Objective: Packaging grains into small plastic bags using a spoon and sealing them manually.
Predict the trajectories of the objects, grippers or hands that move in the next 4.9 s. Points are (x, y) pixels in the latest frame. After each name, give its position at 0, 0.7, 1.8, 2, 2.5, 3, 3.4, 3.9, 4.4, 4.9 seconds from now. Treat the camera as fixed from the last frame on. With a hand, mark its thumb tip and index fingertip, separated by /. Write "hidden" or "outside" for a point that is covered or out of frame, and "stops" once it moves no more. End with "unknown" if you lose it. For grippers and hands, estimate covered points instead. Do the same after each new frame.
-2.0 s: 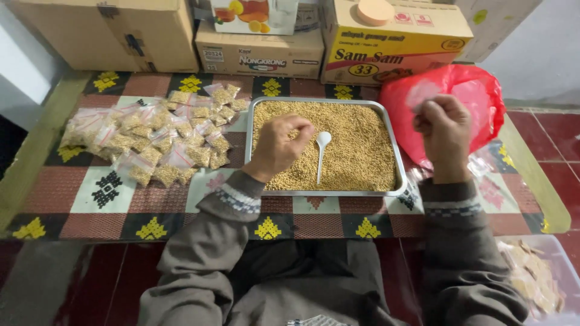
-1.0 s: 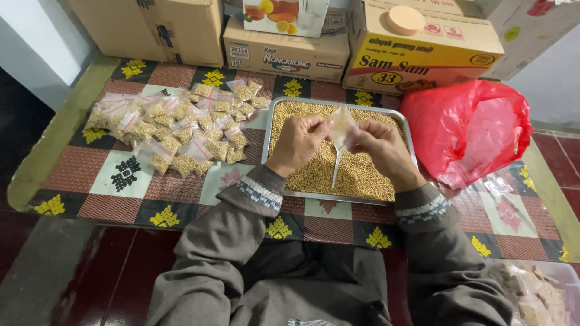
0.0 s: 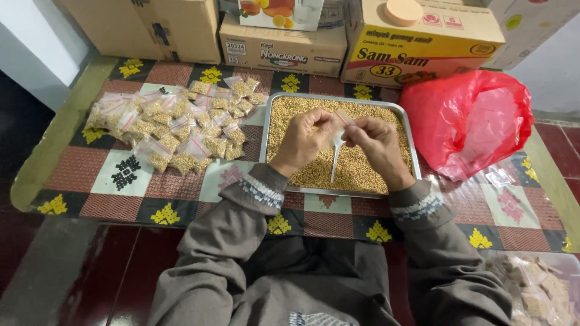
white plastic spoon: (336, 152) (336, 152) (336, 152) (336, 152) (343, 146) (367, 127) (374, 125) (367, 126) (359, 123) (359, 131)
small clear zip bag: (341, 125) (340, 137) (332, 130) (320, 119) (318, 121) (322, 127) (322, 130) (324, 132) stops
left hand: (336, 123)/(336, 127) (340, 128)/(336, 146) (338, 136)/(333, 113) (329, 126)/(323, 102) (332, 130)/(329, 106) (330, 136)/(329, 114) (330, 139)/(327, 119) (329, 140)/(326, 126) (331, 145)/(326, 134) (329, 142)/(324, 126)
right hand: (346, 129)/(344, 132) (350, 137)/(345, 131) (352, 129)/(344, 126) (349, 155)/(339, 149) (347, 157)/(339, 152) (378, 115)/(376, 115) (390, 116)/(388, 111) (385, 117)/(383, 114) (381, 112)/(380, 108) (377, 119)/(376, 114)

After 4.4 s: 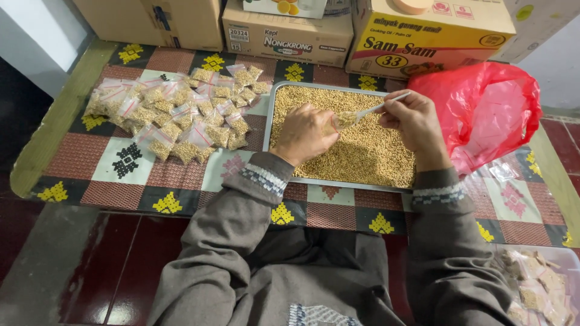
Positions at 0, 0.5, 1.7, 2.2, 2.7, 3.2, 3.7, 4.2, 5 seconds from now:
white plastic spoon: (367, 111) (366, 119) (348, 142) stops
small clear zip bag: (333, 123) (330, 122) (332, 114) (349, 125) (345, 132) (345, 132) (347, 130) (247, 95) (250, 114)
left hand: (335, 134)/(330, 123) (333, 132)/(328, 115) (338, 115)/(335, 99) (343, 117)/(345, 116) (345, 123)/(348, 123) (344, 120)/(344, 120) (345, 119)/(346, 120) (242, 83)/(244, 79) (255, 90)/(258, 90)
right hand: (388, 101)/(387, 97) (383, 109)/(382, 103) (362, 130)/(348, 124) (352, 121)/(351, 117) (351, 122)/(351, 121) (353, 119)/(352, 118) (356, 118)/(357, 116) (505, 88)/(499, 80) (512, 98)/(513, 99)

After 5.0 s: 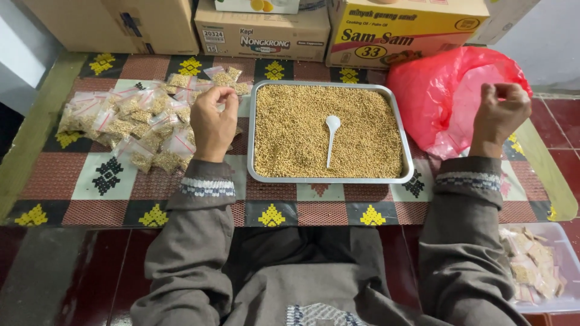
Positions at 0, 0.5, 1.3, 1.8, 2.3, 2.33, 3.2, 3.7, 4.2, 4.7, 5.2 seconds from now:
small clear zip bag: (229, 122) (232, 134) stops
small clear zip bag: hidden (380, 96) (334, 120) (341, 113) (331, 131) (331, 131) (326, 125) (329, 129) (327, 130) (326, 130) (316, 127)
left hand: (233, 97)/(236, 95) (319, 114)/(321, 119) (332, 127)/(329, 130) (327, 131)/(329, 136) (320, 132)/(329, 136) (319, 132)/(327, 136) (321, 116)/(320, 134) (321, 119)/(315, 146) (332, 147)/(330, 124) (330, 146)/(330, 132) (324, 136)/(326, 116)
right hand: (489, 85)/(490, 86) (399, 87)/(400, 87) (343, 116)/(342, 121) (351, 111)/(350, 116) (342, 131)/(333, 108) (343, 132)/(333, 112) (342, 123)/(336, 121) (331, 142)/(331, 126) (337, 133)/(336, 131) (331, 141)/(324, 140) (339, 151)/(327, 151)

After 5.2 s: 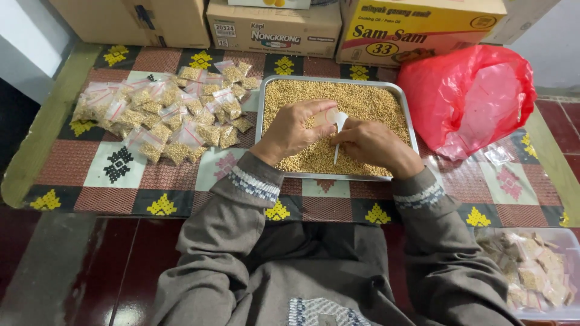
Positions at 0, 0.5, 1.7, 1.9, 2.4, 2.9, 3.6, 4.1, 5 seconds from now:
white plastic spoon: (339, 131) (374, 105) (370, 108) (368, 105) (360, 106) (372, 101) (341, 140) stops
small clear zip bag: (325, 118) (323, 110) (320, 123) (322, 123) (321, 122) (320, 115) (327, 114) (336, 122) (264, 99)
left hand: (333, 126)/(336, 106) (330, 121)/(332, 100) (330, 132)/(329, 120) (330, 134)/(328, 122) (333, 131)/(328, 120) (324, 118)/(325, 111) (338, 122)/(330, 113) (335, 119)/(337, 118) (277, 98)/(282, 99)
right hand: (348, 143)/(335, 142) (384, 98)/(380, 90) (397, 94)/(393, 90) (398, 90)/(395, 86) (387, 94)/(387, 88) (390, 96)/(386, 90) (339, 116)/(338, 114) (335, 119)/(336, 116) (452, 97)/(449, 92)

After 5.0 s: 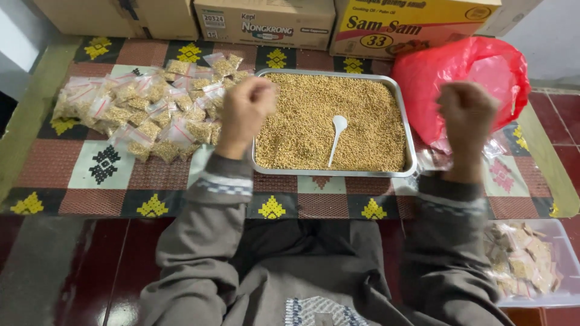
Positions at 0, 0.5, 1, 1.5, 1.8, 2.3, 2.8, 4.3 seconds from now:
small clear zip bag: (256, 94) (250, 108) (244, 120) (239, 132) stops
small clear zip bag: hidden (451, 144) (442, 99) (336, 98) (331, 99) (338, 108) (342, 107) (327, 119)
left hand: (269, 93)/(275, 93) (249, 94)/(250, 91) (290, 93)/(292, 95) (326, 103)/(328, 103) (326, 105)/(327, 113) (336, 118)/(334, 126) (329, 122)/(328, 130) (327, 111)/(326, 131)
right hand: (447, 90)/(444, 85) (454, 143)/(458, 138) (449, 105)/(448, 104) (352, 109)/(348, 108) (348, 111)/(345, 116) (349, 108)/(347, 108) (351, 108)/(352, 112) (337, 130)/(334, 124)

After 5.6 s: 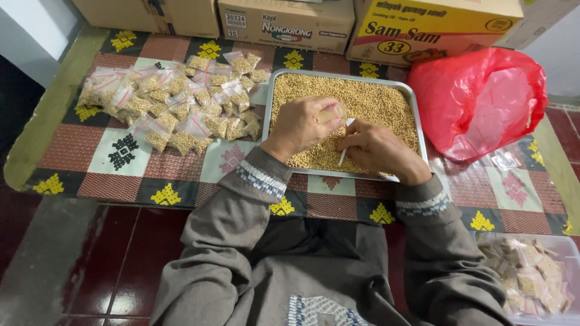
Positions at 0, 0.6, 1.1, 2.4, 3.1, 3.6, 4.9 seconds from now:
white plastic spoon: (347, 140) (378, 112) (375, 110) (366, 109) (376, 93) (344, 116) (338, 139)
small clear zip bag: (330, 114) (328, 114) (334, 115) (324, 104) (324, 111) (323, 102) (340, 122)
left hand: (339, 118)/(336, 106) (335, 118)/(332, 109) (334, 124)/(331, 117) (330, 111)/(329, 99) (333, 121)/(328, 109) (330, 107)/(331, 98) (340, 114)/(338, 115)
right hand: (351, 153)/(340, 150) (397, 99)/(398, 97) (399, 96)/(399, 95) (386, 97)/(384, 94) (408, 82)/(408, 81) (356, 125)/(352, 116) (344, 114)/(344, 115)

